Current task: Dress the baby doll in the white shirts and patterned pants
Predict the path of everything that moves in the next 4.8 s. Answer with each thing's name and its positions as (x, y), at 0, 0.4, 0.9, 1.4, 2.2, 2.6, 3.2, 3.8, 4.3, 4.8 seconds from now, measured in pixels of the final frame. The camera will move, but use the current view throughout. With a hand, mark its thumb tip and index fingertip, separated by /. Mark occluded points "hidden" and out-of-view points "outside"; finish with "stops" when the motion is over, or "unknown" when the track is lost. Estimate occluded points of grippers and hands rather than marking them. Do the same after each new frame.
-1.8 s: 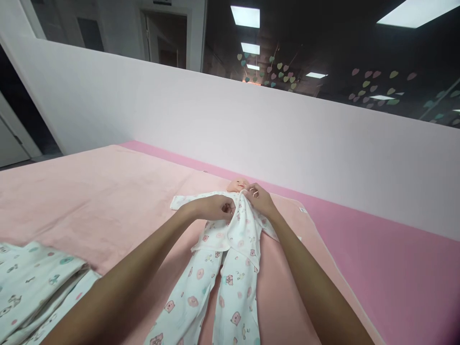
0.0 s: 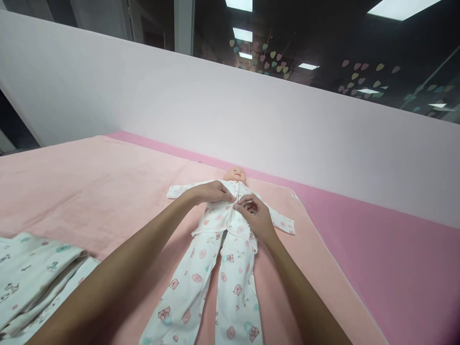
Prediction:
left hand: (234, 201)/(219, 197) (232, 201)/(221, 199) (236, 205)/(223, 202) (235, 202)/(227, 203) (234, 193)/(229, 193) (234, 192)/(231, 195) (237, 191)/(230, 193) (236, 191)/(230, 193) (239, 190)/(227, 193) (241, 189)/(225, 190)
right hand: (237, 204)/(240, 204) (235, 204)/(238, 202) (231, 204)/(239, 205) (236, 202)/(238, 207) (244, 196)/(242, 196) (242, 190)/(238, 188) (241, 190)/(242, 186) (238, 191)/(239, 190) (237, 191)/(241, 193) (241, 188)/(240, 194)

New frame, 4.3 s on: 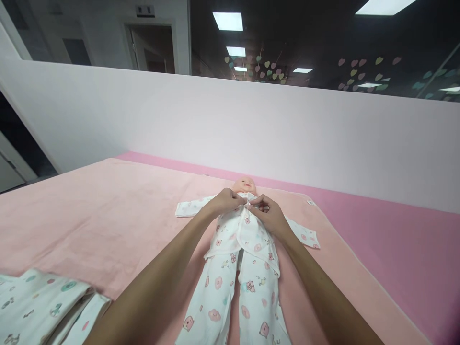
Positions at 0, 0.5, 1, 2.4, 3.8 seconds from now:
left hand: (250, 203)/(238, 207) (252, 202)/(235, 205) (251, 201)/(236, 205) (248, 192)/(248, 194) (247, 193)/(245, 194)
right hand: (248, 204)/(252, 205) (252, 201)/(252, 207) (250, 199)/(251, 207) (250, 193)/(252, 193) (249, 197)/(249, 197)

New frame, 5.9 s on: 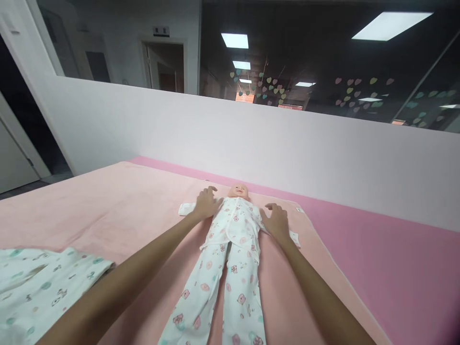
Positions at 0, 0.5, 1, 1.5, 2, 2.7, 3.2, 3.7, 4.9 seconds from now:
pink-patterned baby pants: (221, 290) (221, 290) (221, 290) (221, 290) (221, 290) (224, 278) (226, 275) stops
left hand: (220, 198)/(214, 192) (193, 204)/(186, 207) (186, 202)/(184, 200) (204, 247)/(202, 244) (201, 251)/(200, 245) (205, 247)/(204, 246) (207, 247)/(204, 245) (207, 245)/(204, 241) (204, 249)/(199, 249)
right hand: (264, 209)/(266, 208) (294, 234)/(296, 239) (295, 235)/(297, 232) (254, 262)/(254, 266) (258, 269)/(262, 281) (256, 264)/(257, 277) (258, 257)/(256, 268) (253, 261)/(257, 264) (251, 269)/(257, 279)

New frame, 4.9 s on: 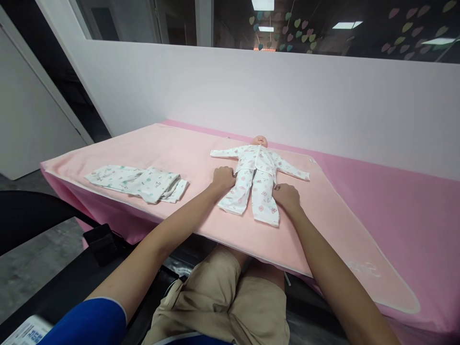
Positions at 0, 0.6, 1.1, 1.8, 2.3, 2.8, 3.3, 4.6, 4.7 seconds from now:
pink-patterned baby pants: (252, 193) (254, 192) (253, 192) (254, 192) (257, 178) (254, 189) (253, 193) stops
left hand: (236, 174)/(232, 177) (238, 174)/(235, 172) (238, 173)/(233, 178) (249, 194)/(235, 196) (246, 179)/(240, 183) (239, 210)/(232, 204) (226, 229)/(232, 212) (262, 155)/(258, 159) (262, 155)/(258, 159)
right hand: (271, 187)/(275, 194) (273, 186)/(273, 189) (274, 183)/(276, 191) (262, 197)/(269, 204) unknown

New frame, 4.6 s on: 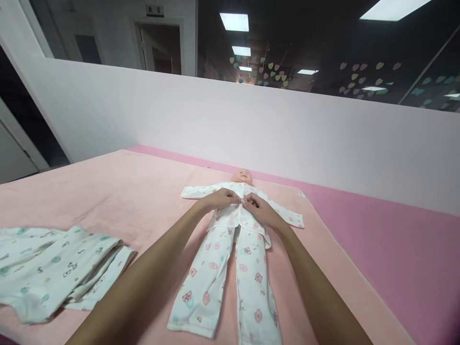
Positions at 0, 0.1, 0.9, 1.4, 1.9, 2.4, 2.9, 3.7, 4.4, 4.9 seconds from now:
left hand: (243, 202)/(239, 205) (242, 202)/(239, 204) (242, 201)/(238, 202) (244, 202)/(241, 203) (242, 190)/(238, 194) (243, 187)/(234, 192) (245, 187)/(240, 192) (243, 182)/(242, 184) stops
right hand: (244, 201)/(245, 206) (244, 201)/(245, 205) (244, 201)/(246, 203) (249, 192)/(248, 194) (247, 190)/(247, 196) (246, 189)/(248, 195) (248, 188)/(245, 192) (244, 182)/(246, 185) stops

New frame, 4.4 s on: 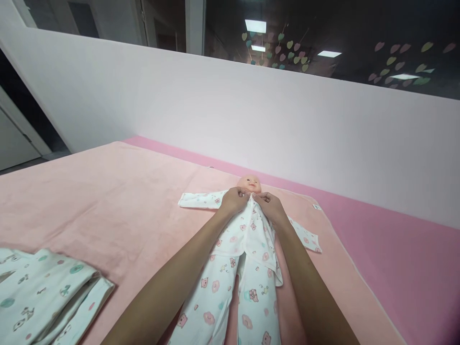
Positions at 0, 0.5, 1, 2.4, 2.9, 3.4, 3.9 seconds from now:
left hand: (249, 194)/(247, 198) (249, 193)/(247, 197) (250, 192)/(247, 197) (250, 193)/(248, 195) (225, 243)/(229, 237) (181, 214)/(179, 211) (218, 182)/(217, 188)
right hand: (252, 194)/(255, 198) (254, 194)/(256, 199) (255, 195)/(255, 197) (256, 197)/(256, 198) (259, 252)/(263, 254) (319, 275)/(321, 276) (266, 224)/(265, 218)

